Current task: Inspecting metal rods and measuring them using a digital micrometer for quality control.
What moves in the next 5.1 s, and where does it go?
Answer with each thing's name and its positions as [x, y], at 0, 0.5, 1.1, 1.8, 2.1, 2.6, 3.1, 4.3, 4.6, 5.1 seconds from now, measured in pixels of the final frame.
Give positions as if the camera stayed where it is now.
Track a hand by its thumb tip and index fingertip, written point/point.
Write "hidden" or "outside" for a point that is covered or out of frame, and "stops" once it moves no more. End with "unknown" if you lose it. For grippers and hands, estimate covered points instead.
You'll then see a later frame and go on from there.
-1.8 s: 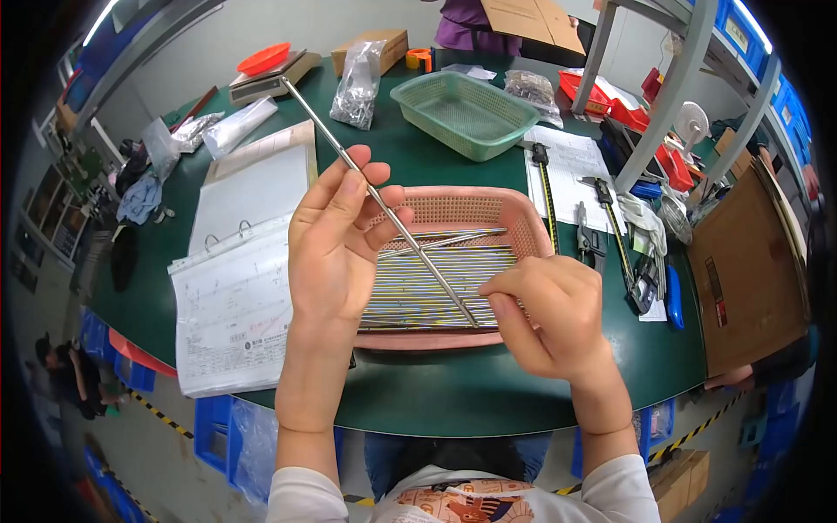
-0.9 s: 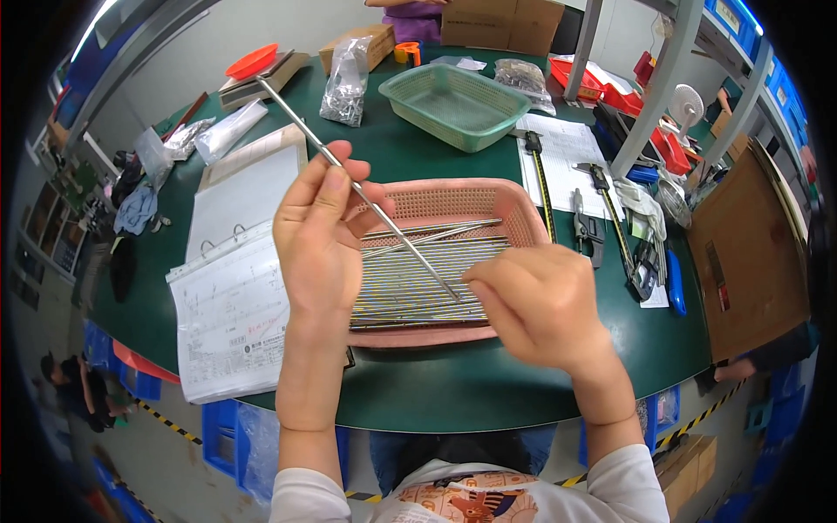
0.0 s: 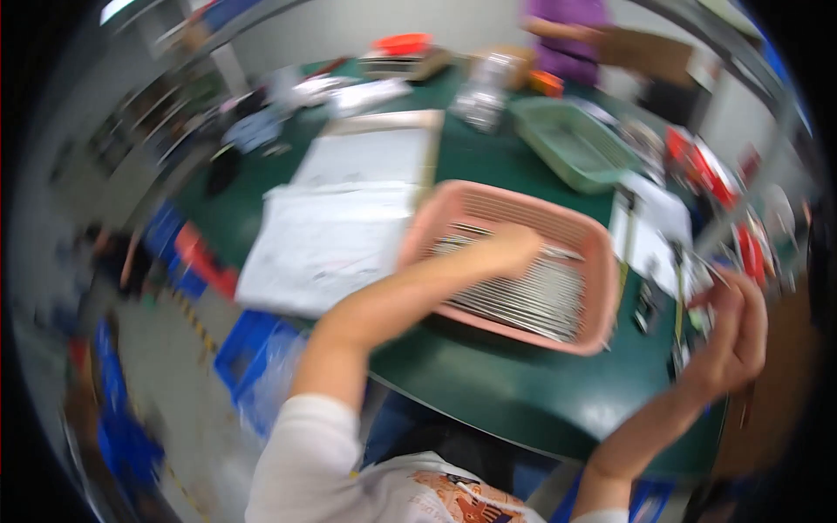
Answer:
thin metal gauge pin: [708, 267] [698, 271] [684, 278] [655, 272] [643, 270] [616, 264] [643, 244] [617, 243] [590, 271] [571, 276]
long steel rod: hidden hidden hidden hidden hidden hidden [592, 262] [590, 254] [565, 230] [554, 223]
left hand: [523, 263]/[524, 262] [518, 270]/[519, 254] [507, 253]/[513, 250] [503, 246]/[506, 239] [510, 254]/[511, 250] [511, 252]/[510, 249] [582, 272]/[598, 266] [581, 275]/[591, 263] [561, 234]/[574, 229] [549, 219]/[563, 212]
right hand: [733, 289]/[723, 267] [733, 264]/[722, 244] [695, 290]/[691, 283] [664, 280]/[663, 272] [657, 280]/[657, 275] [634, 278]/[637, 278] [656, 251]/[654, 249] [631, 259]/[635, 257] [607, 278]/[611, 283] [592, 286]/[592, 285]

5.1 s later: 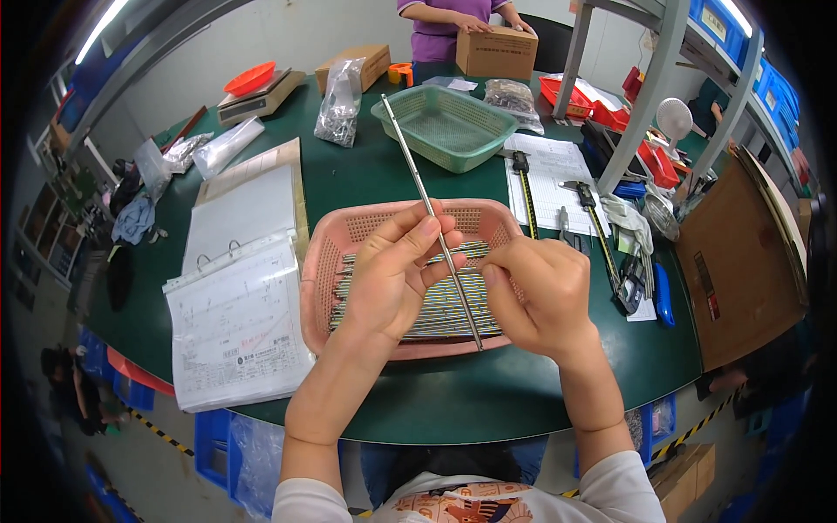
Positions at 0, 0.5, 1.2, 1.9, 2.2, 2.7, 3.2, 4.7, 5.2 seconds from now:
thin metal gauge pin: [471, 268] [452, 260] [479, 245] [510, 231] [525, 226] [528, 222] [601, 244] [567, 200] [560, 206]
long steel rod: [434, 221] [425, 211] [412, 194] [451, 232] [490, 264] [496, 278] [399, 218] hidden hidden
long steel rod: hidden hidden hidden hidden hidden hidden hidden [451, 228] [511, 276]
left hand: [427, 219]/[440, 205] [421, 212]/[429, 198] [415, 208]/[425, 184] [449, 227]/[455, 212] [488, 271]/[490, 252] [497, 286]/[497, 268] [413, 223]/[409, 214] [448, 239]/[452, 225] [509, 282]/[521, 264]
right hand: [497, 269]/[496, 269] [477, 261]/[478, 259] [495, 247]/[501, 248] [524, 235]/[522, 229] [538, 234]/[541, 224] [543, 228]/[541, 217] [612, 254]/[612, 249] [580, 218]/[582, 197] [577, 210]/[570, 201]

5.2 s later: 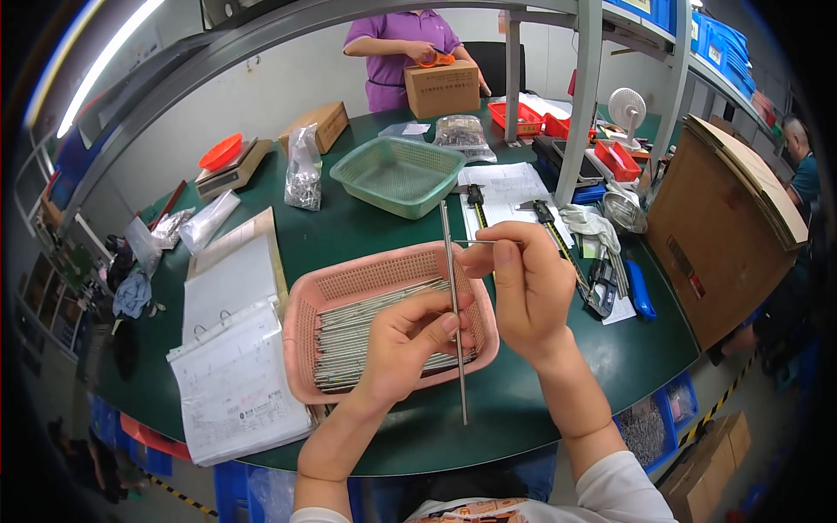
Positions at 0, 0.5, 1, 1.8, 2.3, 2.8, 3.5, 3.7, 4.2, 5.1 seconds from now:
thin metal gauge pin: [479, 242] [473, 244] [464, 282] [445, 281] [432, 283] [451, 288] [408, 319] [407, 321] [473, 267] [438, 278]
long steel rod: [456, 311] [460, 315] [439, 300] [432, 303] [431, 305] [381, 286] [360, 280] [364, 281] [393, 291] hidden
left hand: [454, 317]/[465, 298] [463, 326]/[474, 309] [437, 308]/[447, 286] [431, 305]/[442, 287] [420, 297]/[429, 277] [358, 266]/[369, 253] [329, 260]/[341, 246] [335, 257]/[347, 245] [404, 288]/[405, 283] [392, 315]/[396, 310]
right hand: [497, 241]/[488, 235] [492, 245]/[488, 240] [495, 265]/[490, 263] [458, 284]/[452, 277] [449, 285]/[442, 278] [467, 283]/[460, 284] [429, 316]/[426, 315] [427, 319]/[426, 315] [493, 264]/[490, 259] [464, 273]/[456, 263]

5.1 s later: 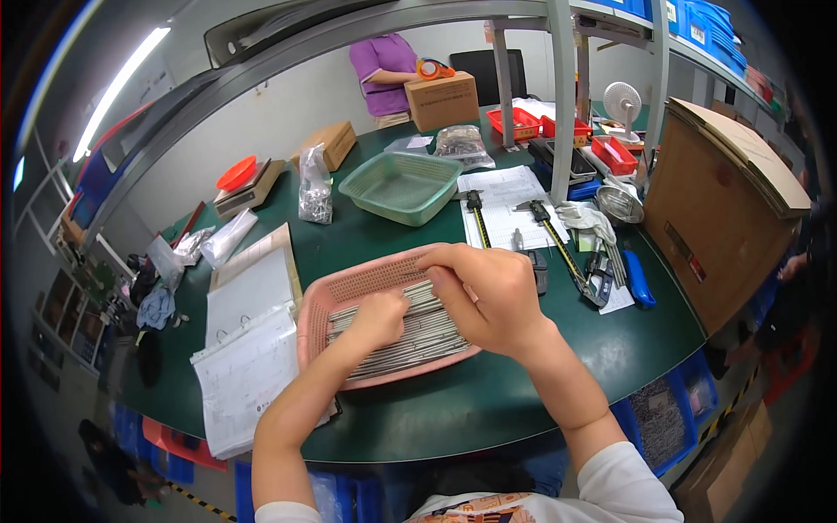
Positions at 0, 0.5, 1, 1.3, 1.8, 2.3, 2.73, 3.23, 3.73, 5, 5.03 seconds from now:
thin metal gauge pin: [416, 272] [425, 267] [424, 262] [429, 267] [420, 277] [457, 253] [451, 247] [451, 248] [445, 261] [456, 263] [443, 275]
long steel rod: hidden hidden hidden hidden hidden [433, 307] [444, 313] [441, 312] [453, 321] [424, 305] [421, 304]
left hand: [398, 319]/[401, 315] [394, 333]/[393, 323] [387, 302]/[394, 296] [394, 317]/[396, 309] [392, 316]/[395, 308] [430, 307]/[430, 271] [447, 321]/[452, 287] [447, 323]/[451, 286] [456, 331]/[462, 294] [426, 308]/[424, 274] [423, 308]/[422, 273]
right hand: [438, 267]/[430, 258] [449, 266]/[441, 259] [444, 262]/[436, 255] [449, 265]/[445, 259] [440, 274]/[434, 271] [466, 248]/[460, 241] [468, 244]/[457, 242] [463, 249]/[454, 246] [456, 258]/[451, 253] [467, 258]/[460, 258] [462, 264]/[455, 265]

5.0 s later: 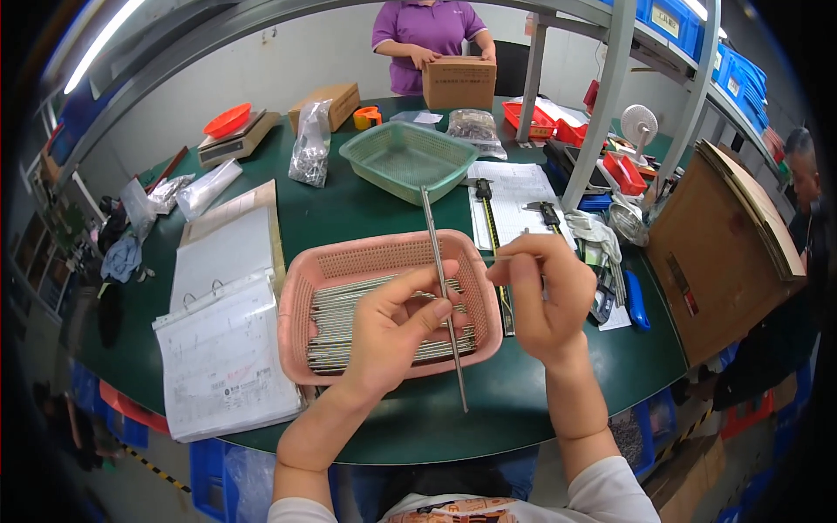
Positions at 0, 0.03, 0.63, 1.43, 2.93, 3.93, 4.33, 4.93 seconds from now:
thin metal gauge pin: [498, 259] [481, 270] [444, 283] [439, 313] [508, 267] [503, 260] [501, 238] [504, 227]
long steel rod: [446, 298] [443, 296] [439, 296] [385, 271] hidden hidden hidden hidden
long steel rod: hidden hidden hidden hidden hidden [418, 243] [464, 295] [469, 300]
left hand: [449, 303]/[448, 263] [446, 302]/[446, 262] [441, 301]/[441, 257] [369, 256]/[367, 220] [379, 280]/[390, 272] [419, 274]/[418, 241] [466, 322]/[468, 286] [474, 331]/[474, 296]
right hand: [511, 255]/[505, 255] [503, 261]/[498, 262] [466, 282]/[462, 276] [458, 302]/[458, 303] [523, 268]/[530, 269] [516, 257]/[510, 253] [514, 239]/[512, 235] [521, 231]/[516, 226]

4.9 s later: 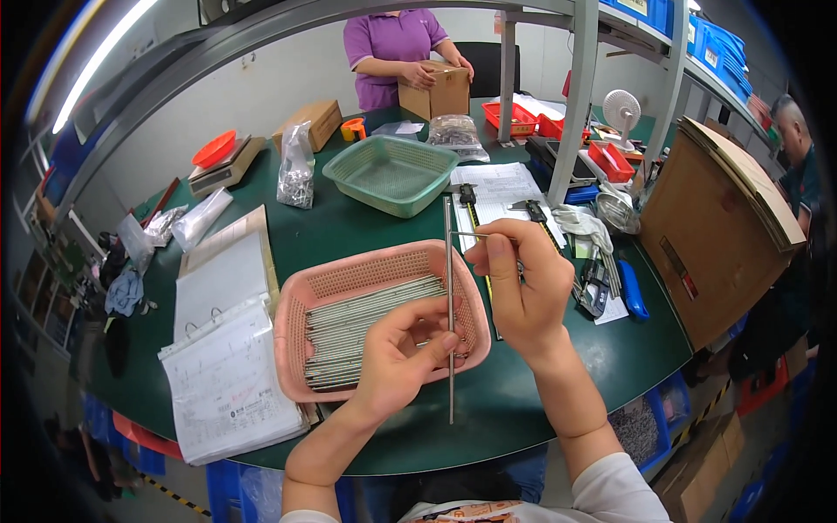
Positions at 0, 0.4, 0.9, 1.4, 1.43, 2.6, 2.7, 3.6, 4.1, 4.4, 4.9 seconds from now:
thin metal gauge pin: [473, 234] [474, 234] [474, 235] [465, 237] [465, 237] [478, 237] [479, 237] [458, 238] stops
right hand: [491, 236]/[486, 231] [490, 237]/[486, 233] [490, 238]/[487, 233] [485, 238]/[485, 235] [484, 239]/[484, 235] [494, 239]/[490, 235] [496, 238]/[491, 234] [473, 245]/[476, 240] [467, 245]/[473, 240] stops

